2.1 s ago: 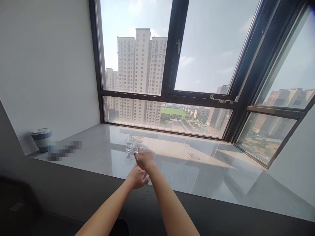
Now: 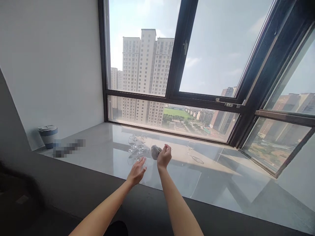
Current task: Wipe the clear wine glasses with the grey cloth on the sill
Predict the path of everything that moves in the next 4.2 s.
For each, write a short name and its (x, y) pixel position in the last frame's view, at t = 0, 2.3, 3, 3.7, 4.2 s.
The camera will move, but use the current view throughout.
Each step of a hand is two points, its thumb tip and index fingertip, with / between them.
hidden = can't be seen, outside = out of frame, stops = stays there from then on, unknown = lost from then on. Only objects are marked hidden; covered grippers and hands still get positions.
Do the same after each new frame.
grey cloth: (156, 152) (152, 173) (152, 173) (156, 169) (156, 169)
clear wine glass: (139, 159) (149, 163) (151, 155) (195, 155) (194, 155)
right hand: (168, 145)/(165, 144) (147, 167)/(155, 151) (150, 150)/(157, 144) (194, 152)/(205, 150) (191, 149)/(201, 147)

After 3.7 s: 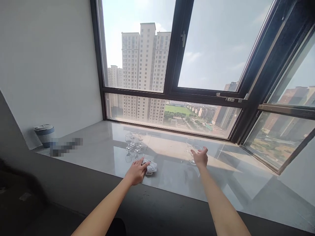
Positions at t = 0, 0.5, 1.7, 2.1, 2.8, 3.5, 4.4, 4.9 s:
grey cloth: (151, 168) (151, 167) (152, 168) (166, 166) (169, 165) (169, 166) (167, 171) (166, 167)
clear wine glass: (137, 147) (137, 147) (137, 147) (137, 147) (138, 147) (147, 157) stops
left hand: (146, 169)/(150, 163) (146, 169)/(150, 163) (139, 165)/(140, 159) (142, 165)/(142, 161) (140, 152)/(140, 152) (151, 172)/(151, 168) (149, 172)/(149, 172) (149, 173)/(149, 172)
right hand: (192, 150)/(203, 147) (189, 147)/(199, 144) (157, 170)/(156, 158) (171, 170)/(170, 159) (170, 168)/(171, 159) (170, 167)/(171, 159) (168, 165)/(173, 160) (166, 169)/(169, 161)

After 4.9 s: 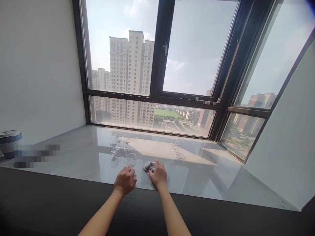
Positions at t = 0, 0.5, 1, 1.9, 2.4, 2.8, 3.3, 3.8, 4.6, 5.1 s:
grey cloth: (149, 167) (150, 166) (155, 159) (130, 156) (128, 155) (129, 157) (128, 160) (128, 162) (130, 156) (140, 164)
right hand: (151, 169)/(155, 161) (155, 170)/(155, 161) (160, 162)/(162, 154) (136, 155)/(128, 144) (129, 160)/(127, 149) (127, 167)/(125, 152) (123, 165)/(125, 148) (133, 160)/(127, 149) (134, 147)/(129, 142) (144, 155)/(143, 151)

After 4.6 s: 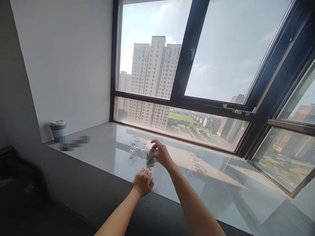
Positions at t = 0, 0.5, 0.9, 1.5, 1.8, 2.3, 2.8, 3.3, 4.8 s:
grey cloth: (151, 158) (158, 167) (151, 167) (152, 169) (152, 171) (151, 176) (151, 168) stops
clear wine glass: (150, 163) (150, 164) (147, 164) (145, 159) (146, 160) (154, 159) (196, 162) (198, 164) (197, 167)
left hand: (151, 179)/(150, 179) (152, 179)/(151, 179) (150, 178)/(152, 174) (148, 177)/(149, 164) (148, 178)/(151, 164) (151, 179)/(154, 166) (153, 179)/(153, 174) (153, 179)/(153, 175) (152, 179)/(154, 171)
right hand: (155, 150)/(150, 144) (163, 159)/(162, 155) (153, 168)/(153, 161) (150, 168)/(150, 162) (155, 164)/(160, 156) (153, 155)/(165, 147) (191, 158)/(207, 158) (194, 160)/(210, 161) (152, 170)/(150, 163)

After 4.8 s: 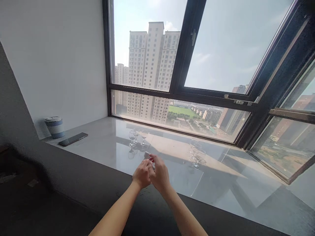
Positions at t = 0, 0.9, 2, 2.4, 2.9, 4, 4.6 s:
grey cloth: (150, 160) (151, 160) (151, 161) (152, 161) (154, 166) (144, 149) (143, 150)
clear wine glass: (132, 136) (132, 136) (132, 138) (139, 152) (144, 156) stops
left hand: (152, 172)/(154, 164) (148, 171)/(151, 168) (134, 146)/(135, 148) (142, 165)/(143, 163) (147, 167)/(147, 167) stops
right hand: (151, 163)/(149, 156) (153, 164)/(159, 152) (153, 163)/(159, 152) (157, 163)/(160, 153) (153, 163)/(161, 153) (149, 149)/(148, 137) (144, 151)/(146, 137)

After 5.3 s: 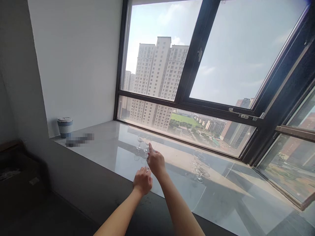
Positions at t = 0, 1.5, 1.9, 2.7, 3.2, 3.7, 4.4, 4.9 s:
grey cloth: (149, 155) (150, 160) (151, 161) (157, 158) (164, 161) (154, 174) (157, 181) (167, 180)
clear wine glass: (150, 163) (149, 164) (149, 165) (151, 164) (147, 161) (142, 161) stops
left hand: (149, 176)/(150, 177) (149, 176)/(150, 177) (150, 177)/(150, 178) (148, 176)/(152, 175) (148, 174)/(152, 165) (148, 172)/(150, 162) (148, 172)/(150, 163) (150, 176)/(156, 166)
right hand: (151, 154)/(149, 143) (152, 153)/(151, 147) (155, 152)/(155, 145) (163, 151)/(163, 145) (173, 155)/(171, 151) (161, 167)/(160, 163) (157, 163)/(162, 156) (143, 169)/(148, 152)

